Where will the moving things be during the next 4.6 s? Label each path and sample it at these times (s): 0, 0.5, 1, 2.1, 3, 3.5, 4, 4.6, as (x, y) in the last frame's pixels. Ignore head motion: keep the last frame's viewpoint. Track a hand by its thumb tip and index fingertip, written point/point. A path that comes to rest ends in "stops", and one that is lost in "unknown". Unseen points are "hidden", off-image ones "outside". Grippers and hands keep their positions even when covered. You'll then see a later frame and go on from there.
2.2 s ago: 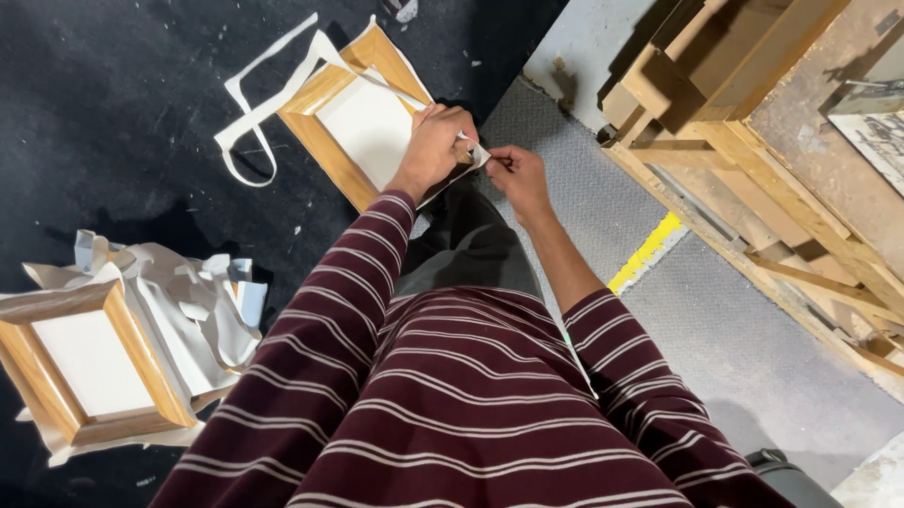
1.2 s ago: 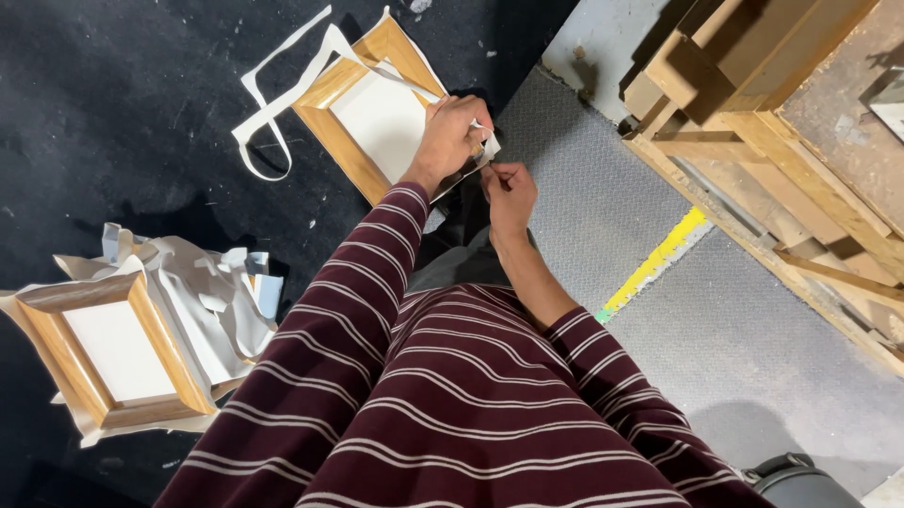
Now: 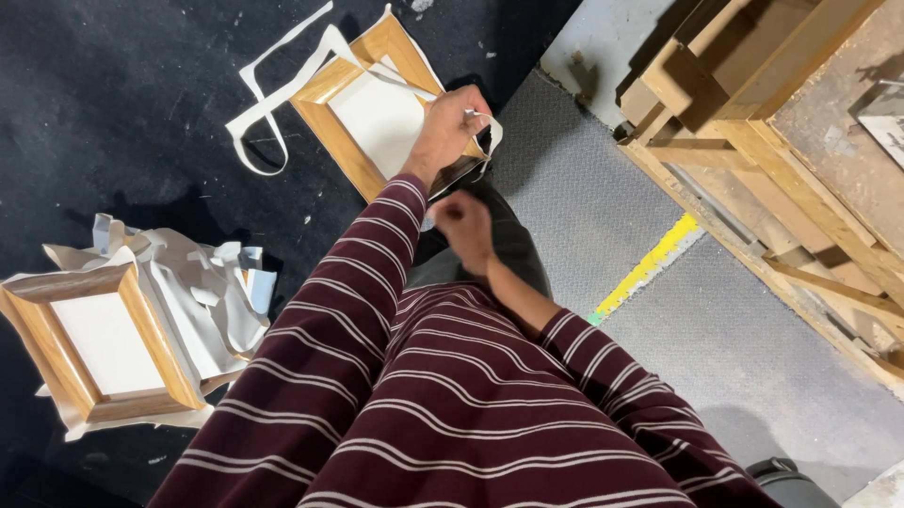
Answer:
small wood-framed canvas: (384, 113) (390, 124) (390, 124) (390, 124) hidden hidden (372, 120) (286, 147)
white canvas strip: (284, 93) (263, 95) (254, 118) (613, 32) outside hidden hidden hidden
small razor blade: hidden (484, 208) outside outside stops
left hand: (492, 119)/(487, 116) (312, 96)/(319, 83) (292, 137)/(223, 76) outside outside outside (441, 138)/(458, 137) (368, 129)/(408, 126)
right hand: (431, 213)/(433, 212) (493, 211)/(488, 200) outside (585, 20)/outside outside outside outside (378, 89)/(333, 100)

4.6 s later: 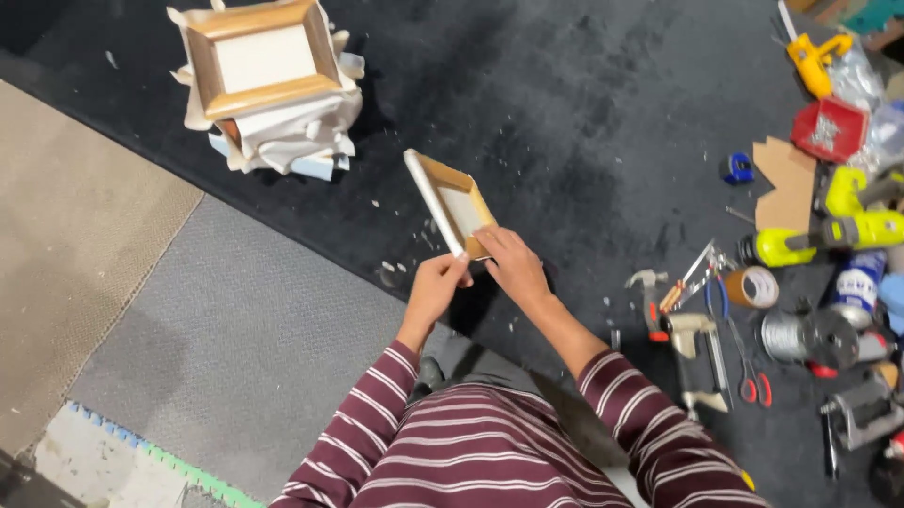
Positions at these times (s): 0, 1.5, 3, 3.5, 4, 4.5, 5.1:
small wood-framed canvas: (453, 207) outside outside outside outside outside hidden
small wood-framed canvas: (263, 59) (263, 59) (437, 224) (464, 242) (463, 243) (455, 252) (455, 247)
small razor blade: (616, 340) (616, 340) (616, 340) (607, 334) (576, 334) (469, 329) (461, 312)
left hand: (467, 256)/(471, 281) (226, 187)/(238, 196) (378, 229)/(380, 222) (427, 296)/(442, 275) (451, 288)/(453, 286) (446, 306)/(448, 297) (458, 306)/(451, 303)
right hand: (487, 259)/(477, 231) outside (477, 264)/(495, 261) (600, 336)/(613, 332) (573, 337)/(580, 337) (466, 329)/(475, 331) (457, 315)/(463, 314)

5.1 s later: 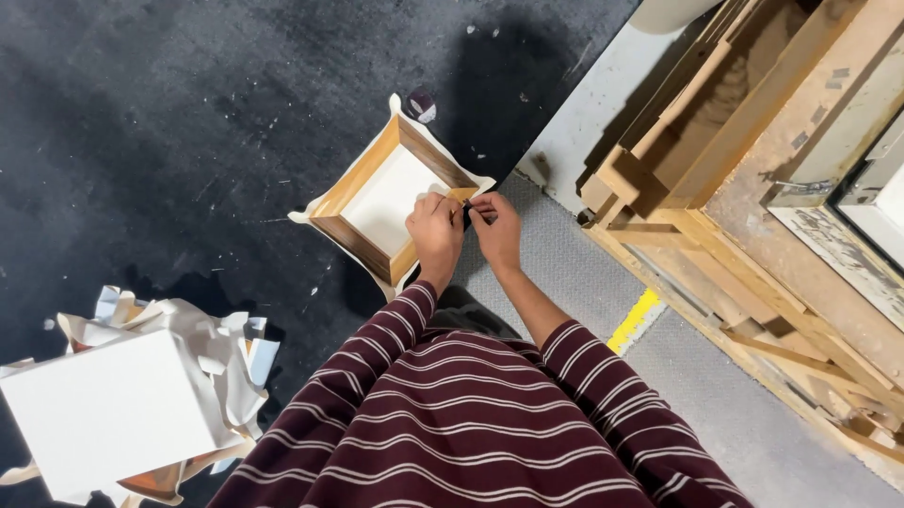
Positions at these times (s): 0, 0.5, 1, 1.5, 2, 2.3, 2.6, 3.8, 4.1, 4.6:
small wood-framed canvas: (393, 200) (393, 196) (395, 197) (389, 197) (390, 196) (391, 194) (391, 190) (431, 153) stops
small razor blade: (469, 206) (466, 202) (466, 203) (466, 204) (449, 232) (421, 263) (413, 272) (465, 211) (460, 229) (457, 236)
left hand: (461, 208)/(457, 216) (462, 209)/(463, 214) (460, 209)/(460, 216) (458, 208)/(460, 214) (456, 209)/(454, 208) (449, 202)/(447, 200) (458, 159)/(460, 167) (465, 182)/(459, 188) (468, 184)/(462, 186) (468, 180)/(463, 181)
right hand: (471, 211)/(471, 204) (466, 209)/(464, 200) (471, 209)/(470, 201) (466, 211)/(467, 205) (446, 238)/(446, 232) (423, 266)/(422, 261) (411, 273)/(412, 276) (459, 216)/(463, 210) (458, 230)/(461, 224) (454, 238)/(457, 232)

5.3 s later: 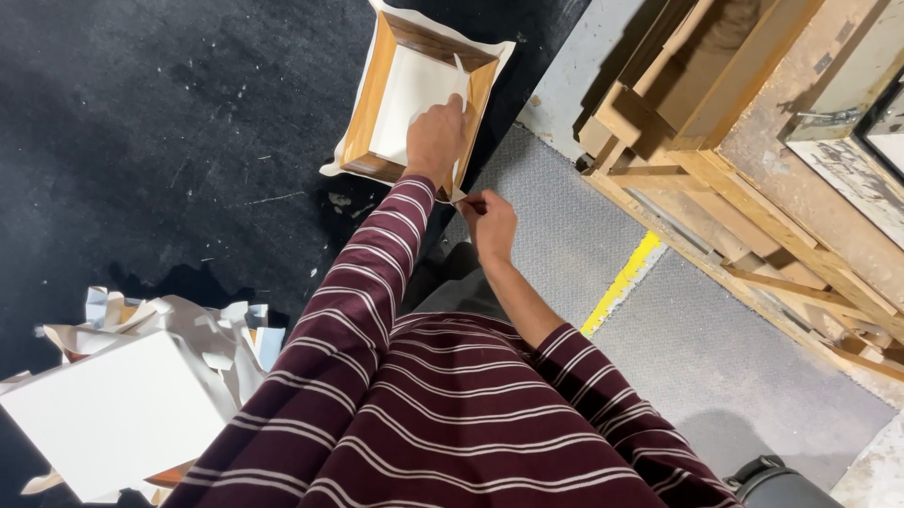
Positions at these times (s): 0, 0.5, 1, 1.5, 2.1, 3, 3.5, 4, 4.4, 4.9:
small wood-framed canvas: (421, 103) (422, 105) (422, 102) (422, 101) (434, 89) (384, 142) (377, 137) (377, 142) (376, 134) (380, 112)
white canvas strip: (463, 85) (462, 83) (461, 82) (454, 76) (455, 124) (406, 140) (458, 170) (457, 167) (458, 152) (462, 102)
small razor blade: (460, 202) (457, 206) (454, 205) (449, 209) (442, 200) (464, 181) (476, 171) (441, 217) (430, 232) (448, 203)
left hand: (467, 115)/(457, 116) (464, 115)/(455, 115) (456, 119)/(453, 110) (462, 102)/(453, 110) (397, 148)/(402, 129) (485, 154)/(478, 150) (478, 150)/(469, 155) (473, 142)/(468, 144) (472, 126)/(472, 120) (462, 68)/(464, 75)
right hand: (458, 205)/(461, 200) (458, 204)/(458, 207) (452, 202)/(456, 203) (446, 203)/(449, 206) (447, 196)/(449, 194) (488, 160)/(485, 153) (475, 165)/(480, 159) (441, 213)/(441, 210) (434, 229)/(432, 227) (448, 199)/(450, 204)

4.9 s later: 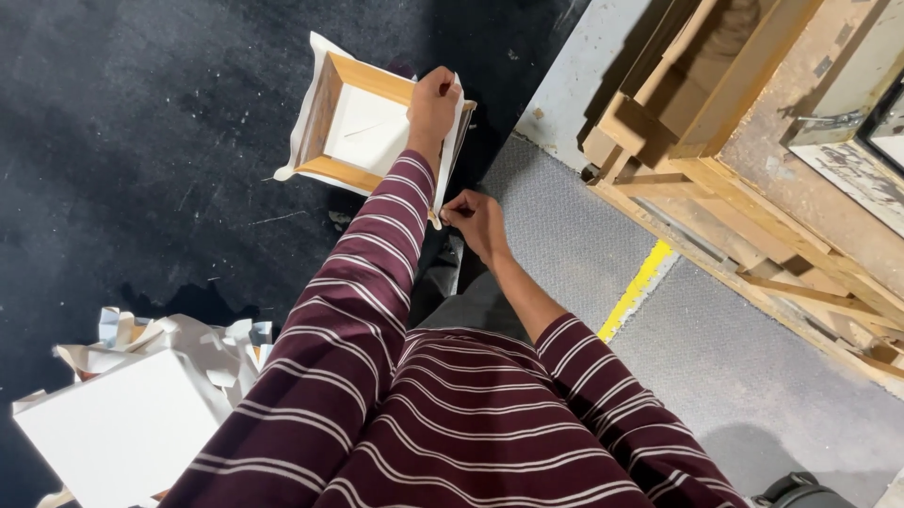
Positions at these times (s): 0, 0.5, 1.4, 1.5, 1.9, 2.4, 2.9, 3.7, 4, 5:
small wood-framed canvas: (374, 128) (372, 122) (369, 117) (370, 115) (367, 126) (381, 187) (378, 190) (380, 193) (380, 191) (382, 168)
white canvas strip: (455, 116) (455, 115) (446, 96) (446, 96) (439, 81) (439, 81) (374, 123) (385, 126) (383, 125) (383, 107)
small razor blade: (441, 214) (434, 212) (432, 214) (430, 211) (432, 214) (480, 164) (479, 161) (469, 178) (452, 206) (422, 249)
left hand: (453, 83)/(455, 90) (456, 84)/(455, 92) (446, 65)/(446, 76) (443, 63)/(448, 73) (375, 95)/(371, 55) (360, 168)/(324, 143) (481, 149)/(474, 148) (477, 147)/(471, 146) (477, 146)/(472, 145) (450, 99)/(449, 103)
right hand: (441, 211)/(443, 215) (432, 208)/(437, 214) (432, 218)/(434, 217) (429, 216)/(432, 218) (428, 214)/(430, 212) (477, 170)/(479, 160) (471, 161)/(473, 158) (465, 181)/(468, 178) (451, 206)/(452, 200) (422, 247)/(421, 248)

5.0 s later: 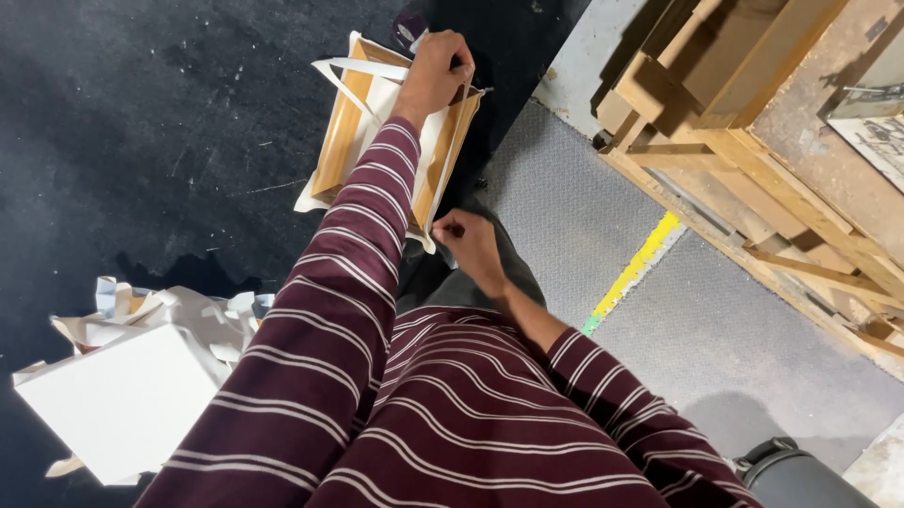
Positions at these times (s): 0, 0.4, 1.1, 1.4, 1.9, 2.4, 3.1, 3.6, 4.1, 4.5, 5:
small wood-framed canvas: (391, 141) (392, 140) (386, 136) (384, 136) (387, 136) (379, 156) (393, 157) (390, 152) stops
white canvas strip: (393, 72) (388, 70) (390, 77) (389, 80) (390, 81) (361, 82) (318, 126) stops
small razor blade: (434, 230) (434, 232) (433, 232) (431, 243) (432, 236) (449, 213) (498, 136) (495, 137) (488, 145) (467, 178) (447, 231)
left hand: (467, 66)/(466, 71) (460, 60)/(462, 66) (456, 57)/(459, 63) (454, 56)/(459, 61) (455, 49)/(459, 52) (370, 94)/(357, 65) (481, 133)/(488, 115) (492, 124)/(493, 123) (491, 121)/(492, 120) (480, 114)/(487, 119) (472, 110)/(481, 114)
right hand: (433, 227)/(433, 228) (434, 233)/(433, 233) (435, 234)/(426, 234) (429, 244)/(428, 241) (426, 239)/(426, 240) (449, 210)/(448, 208) (500, 139)/(497, 135) (495, 141)/(491, 136) (488, 149)/(489, 146) (467, 182)/(471, 184) (448, 234)/(449, 236)

